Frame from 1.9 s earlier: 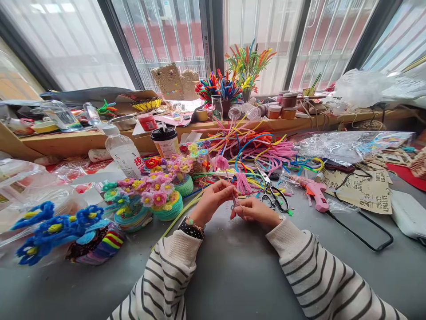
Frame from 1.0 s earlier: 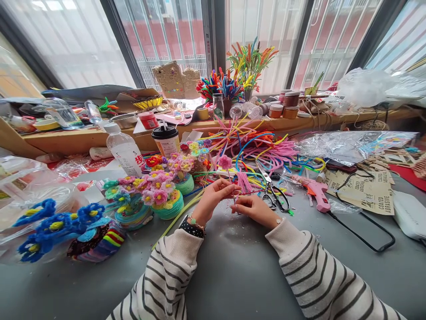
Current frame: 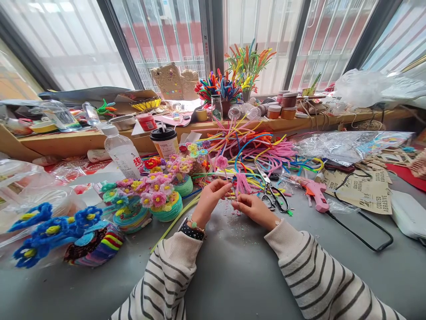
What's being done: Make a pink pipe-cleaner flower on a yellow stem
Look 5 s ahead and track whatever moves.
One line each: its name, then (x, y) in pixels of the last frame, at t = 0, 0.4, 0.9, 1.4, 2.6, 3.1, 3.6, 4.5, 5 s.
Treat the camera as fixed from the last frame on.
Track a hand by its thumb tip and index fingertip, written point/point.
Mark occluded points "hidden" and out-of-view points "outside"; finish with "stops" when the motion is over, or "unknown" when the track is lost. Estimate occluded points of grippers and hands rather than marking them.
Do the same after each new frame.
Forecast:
pink pipe-cleaner flower on a thin stem: (221, 163) (225, 164) (234, 166) (232, 166) stops
left hand: (232, 186)/(230, 188) (232, 187)/(232, 191) (237, 191)/(234, 198) stops

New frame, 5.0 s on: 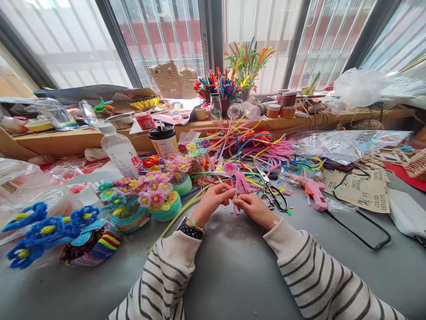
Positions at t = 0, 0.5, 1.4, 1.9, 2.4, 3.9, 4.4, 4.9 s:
pink pipe-cleaner flower on a thin stem: (230, 168) (230, 168) (234, 167) (238, 167) (236, 165) (232, 161) (233, 163) (226, 161)
right hand: (233, 200)/(241, 212) (233, 199)/(239, 213) (236, 197)/(237, 214) (236, 196)/(241, 209) (234, 200)/(238, 214) (240, 196)/(233, 215) (238, 198)/(235, 212) (237, 199)/(238, 212)

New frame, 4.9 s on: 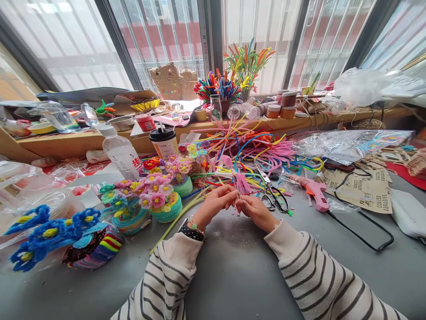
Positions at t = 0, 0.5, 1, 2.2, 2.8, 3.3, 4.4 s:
pink pipe-cleaner flower on a thin stem: (226, 162) (231, 163) (231, 163) (244, 166) (237, 162) stops

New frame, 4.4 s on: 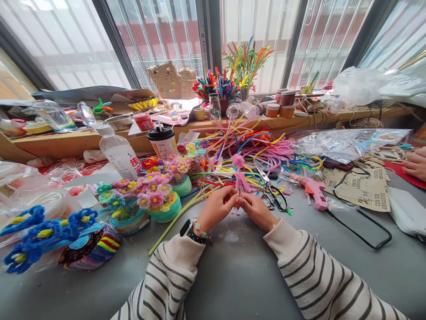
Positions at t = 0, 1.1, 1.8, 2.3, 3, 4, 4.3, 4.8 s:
pink pipe-cleaner flower on a thin stem: (238, 162) (235, 162) (245, 162) (240, 163) (239, 167) (238, 165) (237, 165) (228, 167)

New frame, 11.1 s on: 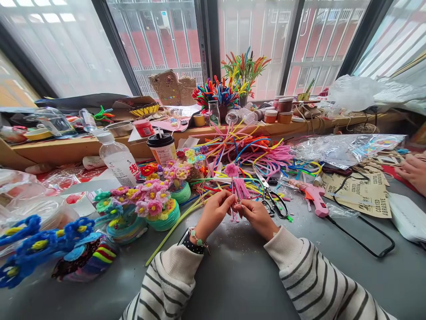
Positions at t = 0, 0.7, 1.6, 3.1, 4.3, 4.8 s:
pink pipe-cleaner flower on a thin stem: (232, 171) (235, 172) (210, 162) (212, 174) (213, 176) (215, 178)
small metal scissors: hidden (240, 202) (237, 204) (236, 203) (235, 205) (231, 217)
left hand: (236, 197)/(235, 206) (236, 199)/(237, 208) (218, 186)/(220, 192) (219, 188)/(222, 188) (219, 187)/(220, 188) (220, 188)/(221, 192)
right hand: (234, 205)/(241, 219) (235, 206)/(238, 218) (244, 195)/(241, 224) (239, 211)/(237, 226) (240, 212)/(237, 229) (235, 227)/(235, 240)

